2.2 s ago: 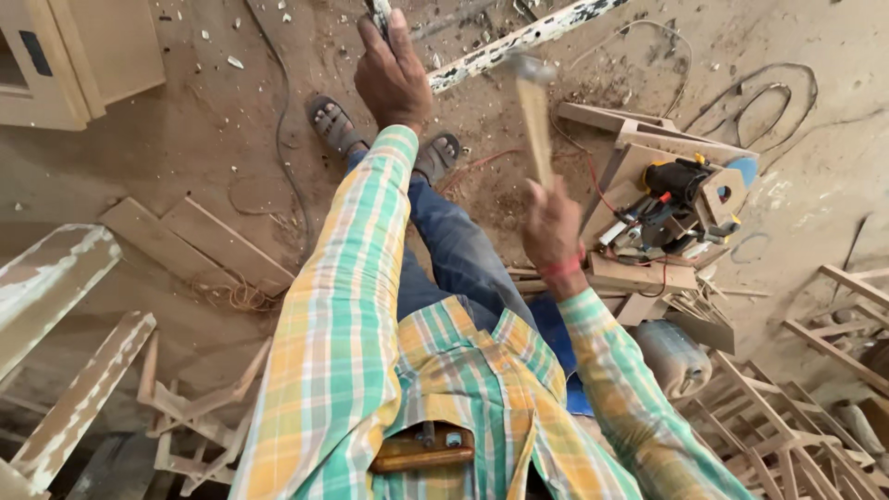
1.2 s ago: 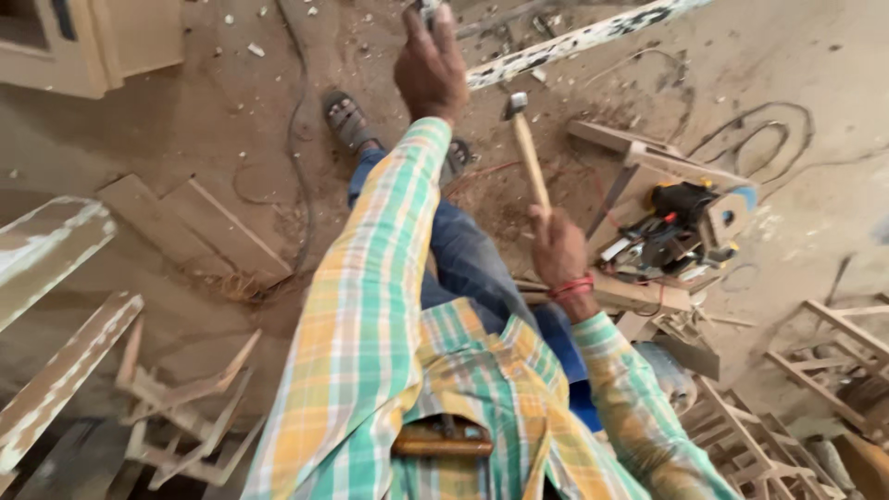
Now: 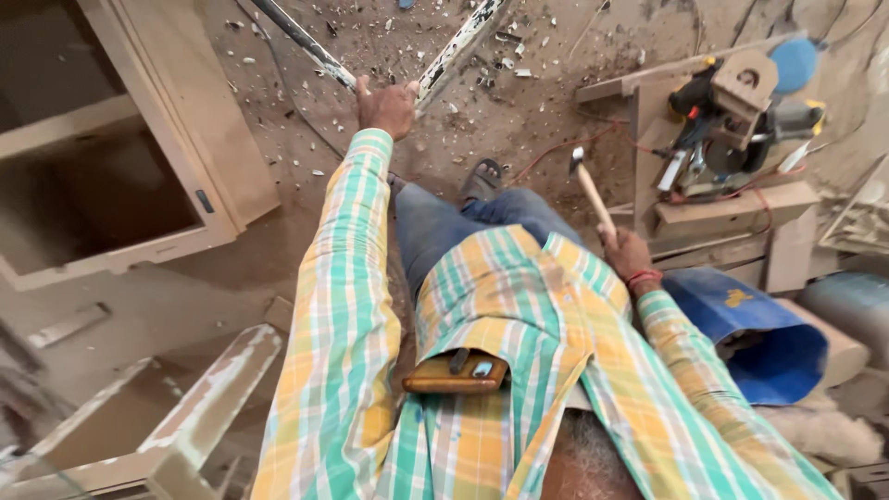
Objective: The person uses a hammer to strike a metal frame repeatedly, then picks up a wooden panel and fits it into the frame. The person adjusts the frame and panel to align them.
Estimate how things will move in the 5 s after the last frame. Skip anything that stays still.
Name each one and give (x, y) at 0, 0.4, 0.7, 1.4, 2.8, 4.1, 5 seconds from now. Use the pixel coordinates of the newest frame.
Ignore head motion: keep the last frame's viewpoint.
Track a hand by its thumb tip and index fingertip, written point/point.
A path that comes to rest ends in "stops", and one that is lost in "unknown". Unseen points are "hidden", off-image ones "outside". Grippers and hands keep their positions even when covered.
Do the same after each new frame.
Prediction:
wooden-handled hammer: (593, 194) (642, 142) (599, 143) (483, 190) (491, 158) (418, 156) (443, 121)
chipped white metal frame: (431, 62) (397, 55) (397, 55) outside outside outside outside
left hand: (415, 85)/(415, 90) (407, 164)/(410, 129) (353, 208)/(347, 189) (372, 145)/(402, 104) (362, 135)/(383, 113) (362, 125)/(382, 106) (375, 127)/(389, 99)
right hand: (599, 224)/(607, 241) (611, 184)/(632, 190) (578, 160)/(592, 163) (467, 199)/(459, 208) (460, 151)/(457, 148) (416, 156)/(397, 172) (434, 123)/(410, 136)

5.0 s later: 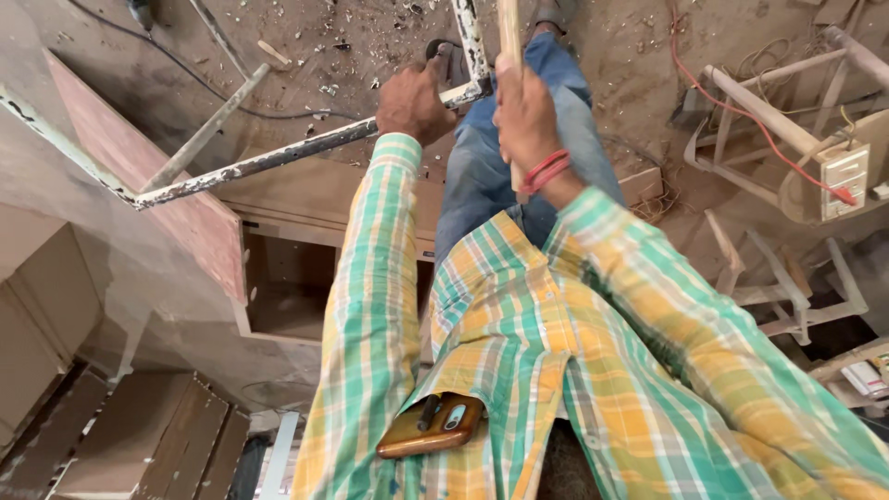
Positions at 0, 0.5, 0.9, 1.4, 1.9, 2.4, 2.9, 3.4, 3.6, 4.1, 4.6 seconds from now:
wooden-handled hammer: (510, 42) (542, 36) (512, 122) (524, 121) (504, 115) outside outside outside outside outside outside
chipped white metal frame: (285, 104) (277, 99) (280, 101) (270, 99) (278, 111) (283, 109) (293, 100) (303, 83) (314, 58) outside (274, 7)
left hand: (456, 102)/(436, 64) (460, 102)/(432, 68) (436, 97)/(428, 57) (438, 99)/(428, 54) (438, 90)/(421, 46) (433, 84)/(394, 58) (427, 87)/(407, 78) (408, 76)/(413, 70) (409, 77)/(411, 73) (405, 67)/(388, 35) (283, 109)/(221, 147)
right hand: (507, 58)/(499, 96) (539, 53)/(527, 87) (509, 140)/(507, 162) (524, 145)/(526, 175) (522, 141)/(536, 147) outside outside outside outside outside outside

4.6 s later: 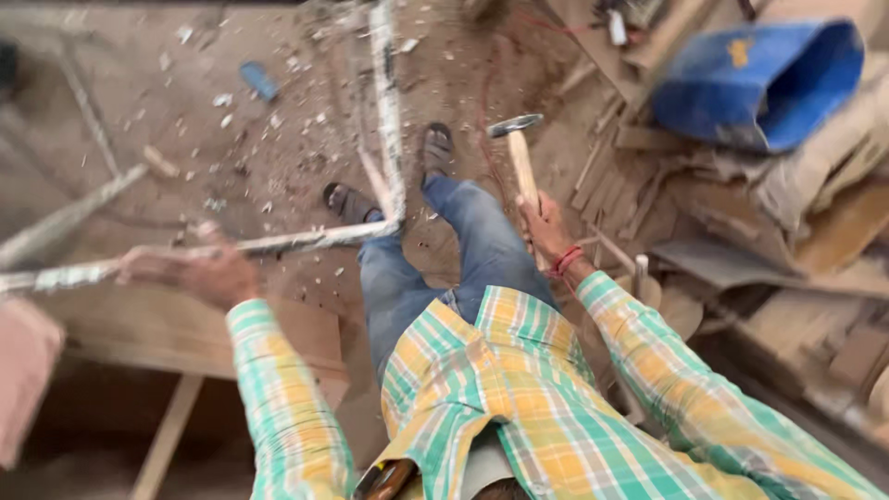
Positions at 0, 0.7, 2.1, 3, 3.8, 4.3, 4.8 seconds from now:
wooden-handled hammer: (524, 169) (533, 141) (374, 384) (359, 360) (345, 390) stops
chipped white metal frame: (236, 153) (288, 175) (261, 273) (261, 273) (285, 234) (312, 206) (314, 325)
left hand: (206, 232)/(123, 260) (336, 218)/(291, 257) (370, 358)/(382, 339) (337, 374)/(343, 373) (341, 307)/(336, 301) (346, 288)/(361, 282) (322, 402)/(332, 397)
right hand: (519, 200)/(522, 208) (546, 159)/(542, 145) (429, 367)/(402, 370) (481, 258)/(478, 246) (411, 141)/(406, 106) (387, 121)/(388, 97) (411, 292)/(395, 271)

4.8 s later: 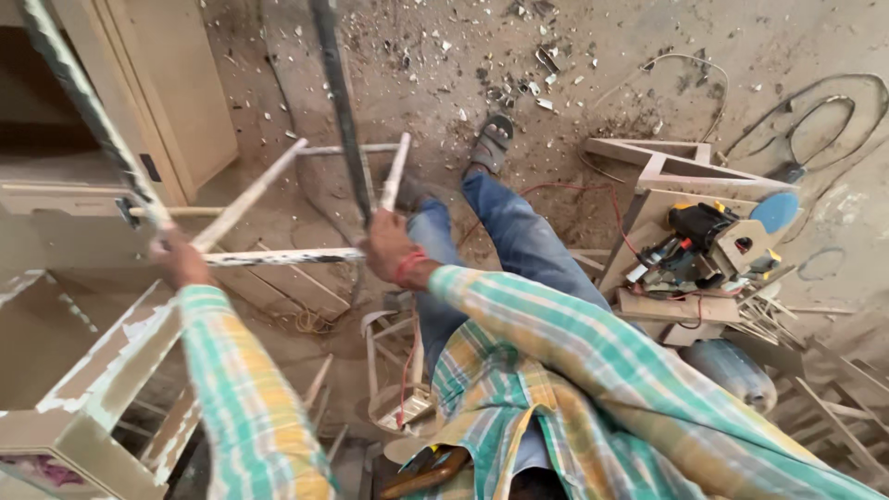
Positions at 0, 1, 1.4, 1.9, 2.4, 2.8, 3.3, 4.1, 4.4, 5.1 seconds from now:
chipped white metal frame: (250, 153) outside stops
left hand: (158, 209)/(168, 215) outside outside outside outside outside outside outside outside outside/(617, 14)
right hand: (358, 240)/(371, 212) (611, 24)/(608, 45) outside outside outside unknown

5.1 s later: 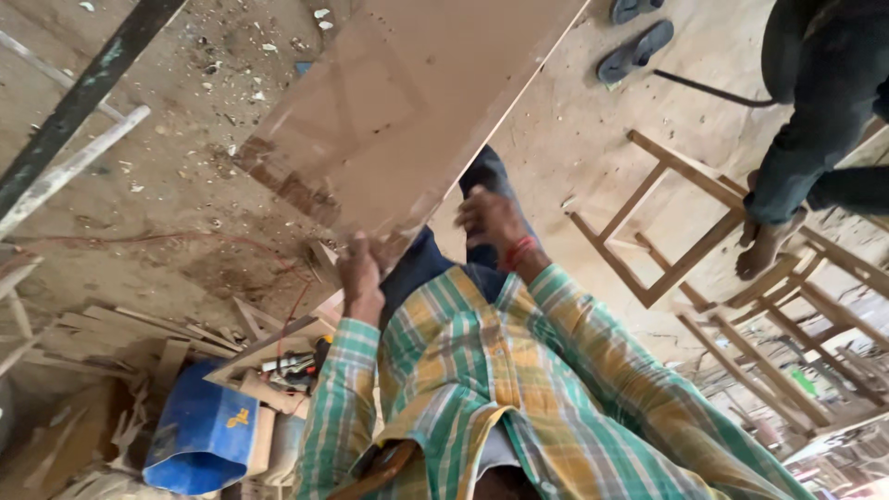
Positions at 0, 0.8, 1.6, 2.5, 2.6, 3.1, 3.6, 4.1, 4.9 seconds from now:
brown wooden panel: (410, 111) (427, 104) (410, 113) (307, 119) (327, 116) (403, 192) (417, 158) (381, 172) (387, 155)
left hand: (359, 228)/(363, 238) (335, 252)/(349, 261) (287, 248)/(293, 252) (185, 171)/(199, 163) (203, 181)/(212, 175) (308, 269)/(315, 264) (286, 253)/(290, 247) (296, 217)/(295, 215) (259, 228)/(265, 226)
right hand: (475, 189)/(459, 210) (502, 3)/(492, 11) (439, 69)/(442, 66) unknown

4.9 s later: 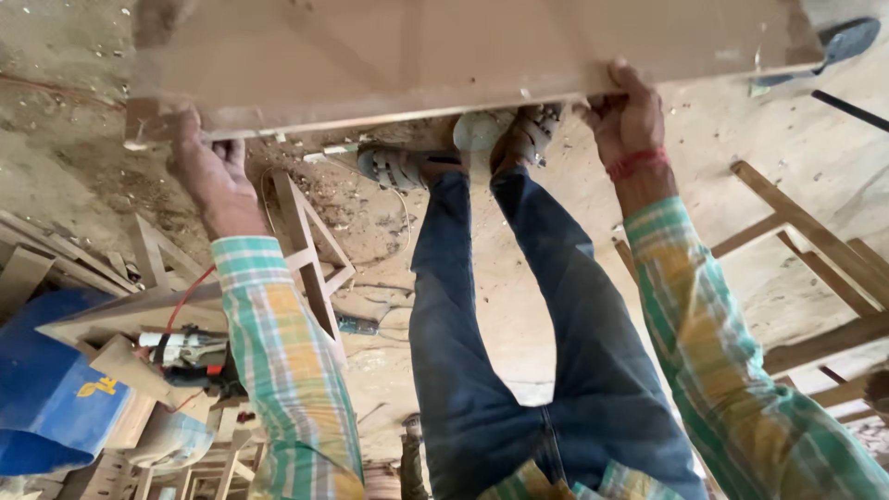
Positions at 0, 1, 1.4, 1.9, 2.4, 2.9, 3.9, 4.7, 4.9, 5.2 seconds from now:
chipped white metal frame: hidden hidden outside outside hidden outside (326, 24) (423, 61) (419, 17) outside
brown wooden panel: (458, 53) outside stops
left hand: (183, 98)/(197, 101) (444, 193)/(439, 182) (454, 199)/(444, 183) (301, 89)/(283, 53) unknown
right hand: (617, 47)/(605, 45) (523, 174)/(513, 153) (630, 190)/(617, 203) outside unknown

